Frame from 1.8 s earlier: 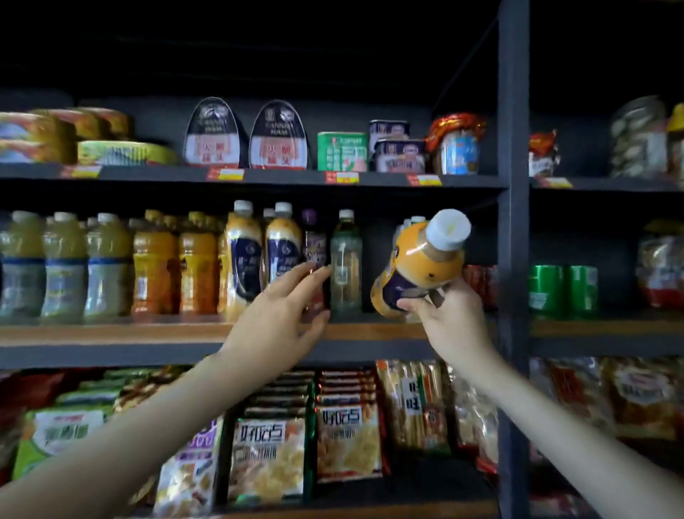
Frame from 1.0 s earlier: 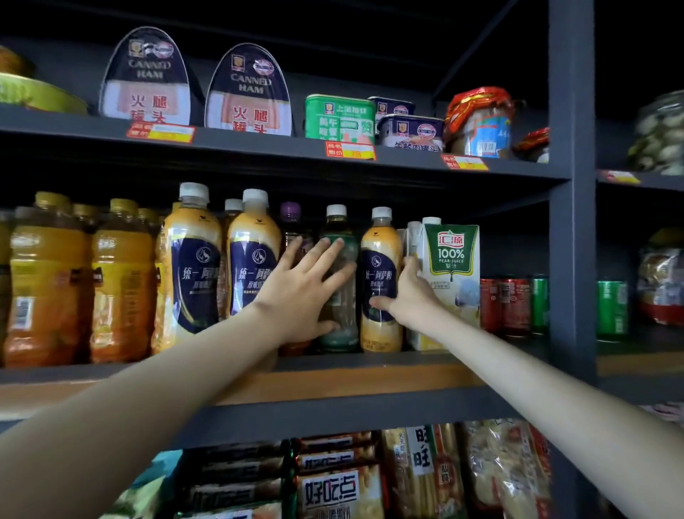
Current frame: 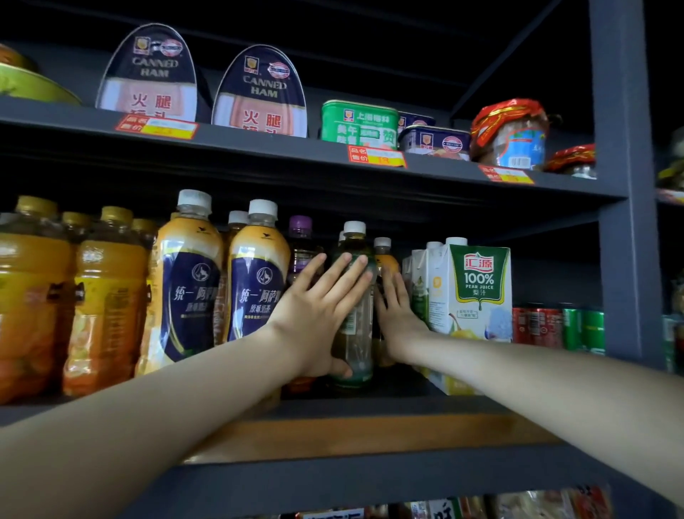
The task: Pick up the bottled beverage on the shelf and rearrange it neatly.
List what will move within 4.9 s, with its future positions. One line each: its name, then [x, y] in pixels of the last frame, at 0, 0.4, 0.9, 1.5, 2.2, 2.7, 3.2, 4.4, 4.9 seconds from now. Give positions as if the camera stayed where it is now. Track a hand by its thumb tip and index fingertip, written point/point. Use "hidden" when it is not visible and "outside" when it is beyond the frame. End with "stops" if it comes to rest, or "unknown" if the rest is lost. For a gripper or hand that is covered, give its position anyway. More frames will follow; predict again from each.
milk tea bottle with navy label: [258, 300] [258, 300] [250, 299] [385, 306] [425, 310] [396, 310] [389, 307] hidden [389, 304]
milk tea bottle with navy label: [184, 294] [184, 294] [184, 294] [184, 294] [184, 294] [184, 294] [184, 294] [370, 305] [440, 309]
left hand: [363, 361]/[370, 263] [311, 303]/[310, 254] [201, 323]/[206, 254] [291, 349]/[306, 281] [328, 389]/[344, 283] [350, 367]/[368, 279] [337, 364]/[354, 285] [362, 348]/[347, 223] [346, 360]/[368, 268]
right hand: [380, 349]/[376, 278] [405, 323]/[391, 253] [213, 329]/[248, 233] [362, 333]/[390, 230] [406, 376]/[406, 257] [393, 361]/[388, 262] [399, 339]/[384, 260] [340, 304]/[384, 206] [418, 382]/[428, 242]

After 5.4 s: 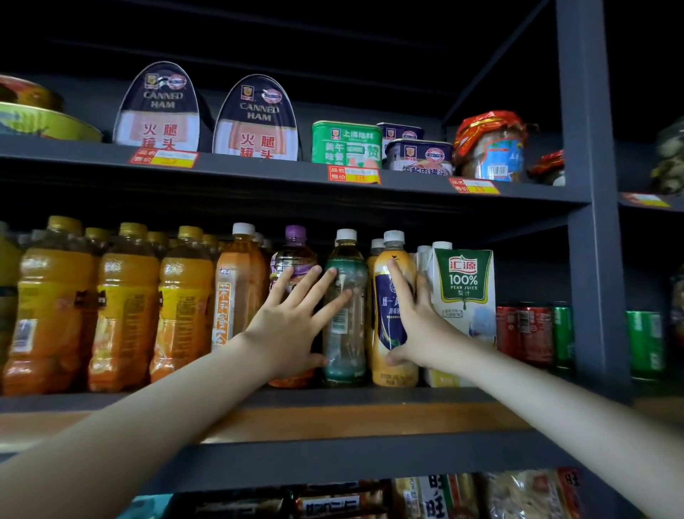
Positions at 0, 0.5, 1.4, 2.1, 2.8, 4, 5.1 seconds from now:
milk tea bottle with navy label: [394, 310] [393, 311] [383, 324] [383, 324] hidden hidden hidden
green tea bottle with white cap: [345, 309] [345, 309] [349, 308] [402, 257] hidden hidden hidden
left hand: [336, 350]/[351, 281] [332, 350]/[347, 275] [298, 322]/[307, 259] [378, 334]/[341, 253] unknown
right hand: [384, 358]/[395, 254] [384, 353]/[391, 256] [327, 296]/[329, 239] [359, 274]/[399, 180] unknown

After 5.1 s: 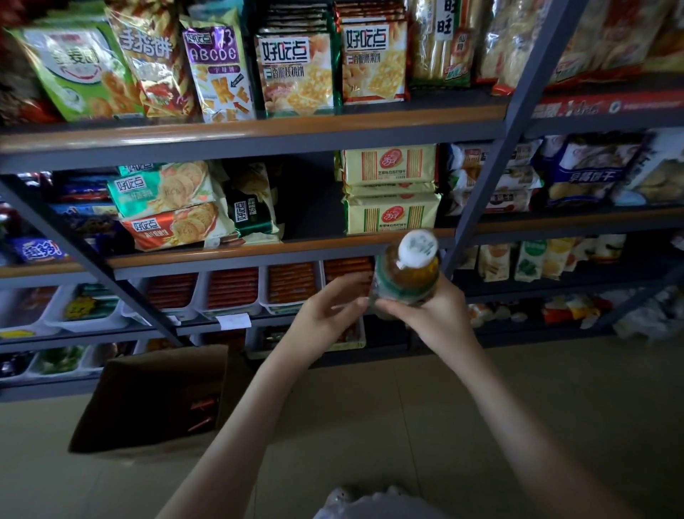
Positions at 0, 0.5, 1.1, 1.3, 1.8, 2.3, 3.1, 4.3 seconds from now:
green tea bottle with white cap: [404, 278] [413, 257] [390, 253] [389, 249] [395, 271] [378, 269] [397, 245] [383, 245]
left hand: [371, 298]/[376, 282] [401, 312]/[379, 255] [388, 308]/[364, 232] [384, 305]/[365, 232] [398, 322]/[384, 254] [369, 267]/[358, 248] [393, 294]/[376, 237] [341, 251]/[362, 249]
right hand: [374, 306]/[392, 269] [389, 269]/[392, 254] [366, 280]/[416, 212] [362, 271]/[388, 209] [403, 247]/[428, 211] [381, 297]/[396, 232] [382, 273]/[388, 232] [371, 276]/[382, 223]

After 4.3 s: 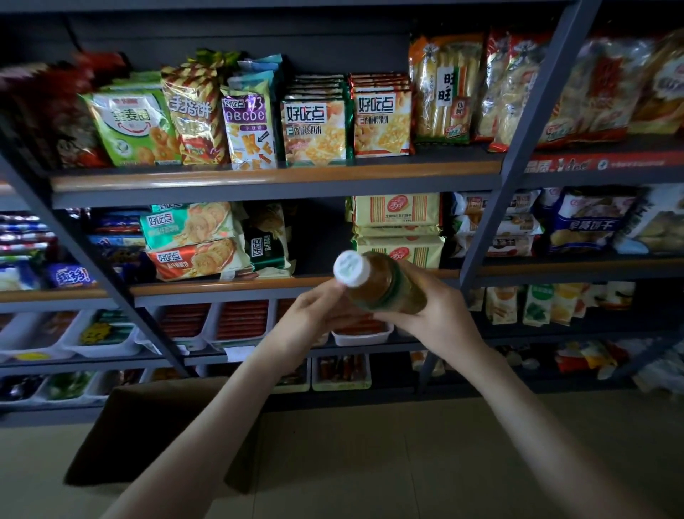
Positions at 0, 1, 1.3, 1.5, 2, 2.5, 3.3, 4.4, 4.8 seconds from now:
green tea bottle with white cap: [385, 284] outside outside outside outside outside stops
green tea bottle with white cap: hidden outside outside outside outside outside outside [415, 255] [392, 293]
left hand: [346, 287]/[366, 287] outside outside outside outside outside outside [429, 268]/[411, 263] [377, 296]/[381, 282]
right hand: [373, 311]/[384, 263] outside outside outside outside outside outside [448, 260]/[414, 207] [380, 307]/[390, 269]

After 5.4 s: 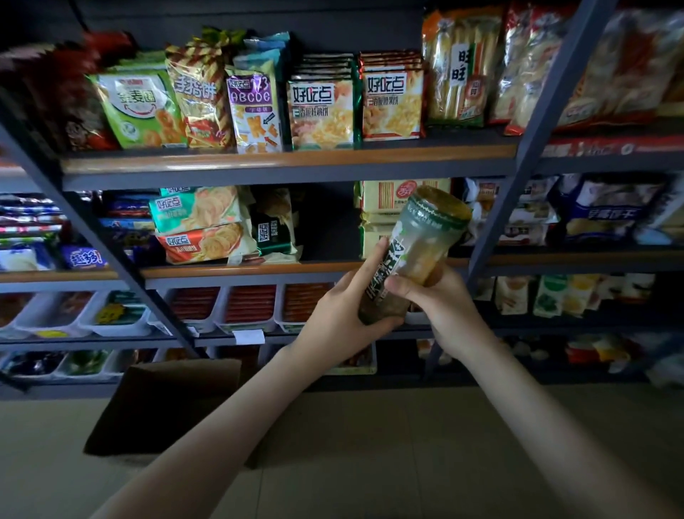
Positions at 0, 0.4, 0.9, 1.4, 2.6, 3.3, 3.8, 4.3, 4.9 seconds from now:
green tea bottle with white cap: [413, 255] [378, 270] [400, 267] [395, 259] [367, 266] [370, 222] [412, 132] outside outside
left hand: [400, 319]/[384, 233] [388, 307]/[361, 236] [346, 236]/[383, 276] [376, 315]/[362, 264] [391, 299]/[355, 229] [340, 147]/[343, 172] [361, 137]/[386, 65] outside outside
right hand: [388, 281]/[392, 272] [376, 280]/[407, 210] [369, 290]/[381, 261] [393, 251]/[389, 240] [365, 301]/[382, 240] [389, 217]/[358, 188] [400, 138]/[394, 71] outside outside

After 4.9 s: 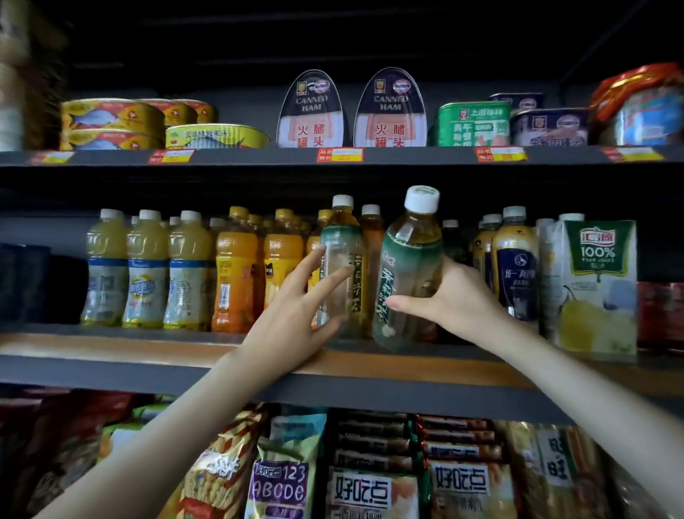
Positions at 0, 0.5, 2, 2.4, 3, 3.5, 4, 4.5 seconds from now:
green tea bottle with white cap: [409, 273] [388, 277] [387, 276] [387, 276] [387, 276] [387, 276] hidden hidden
green tea bottle with white cap: [452, 251] [452, 251] [447, 273] [453, 279] [531, 255] outside outside outside
left hand: [345, 316]/[352, 265] [400, 315]/[393, 230] [409, 284]/[401, 254] [411, 284]/[400, 256] [446, 289]/[431, 257] outside unknown
right hand: [384, 302]/[400, 270] [383, 280]/[389, 278] [431, 268]/[431, 227] [455, 276]/[438, 247] [520, 263]/[526, 212] outside unknown

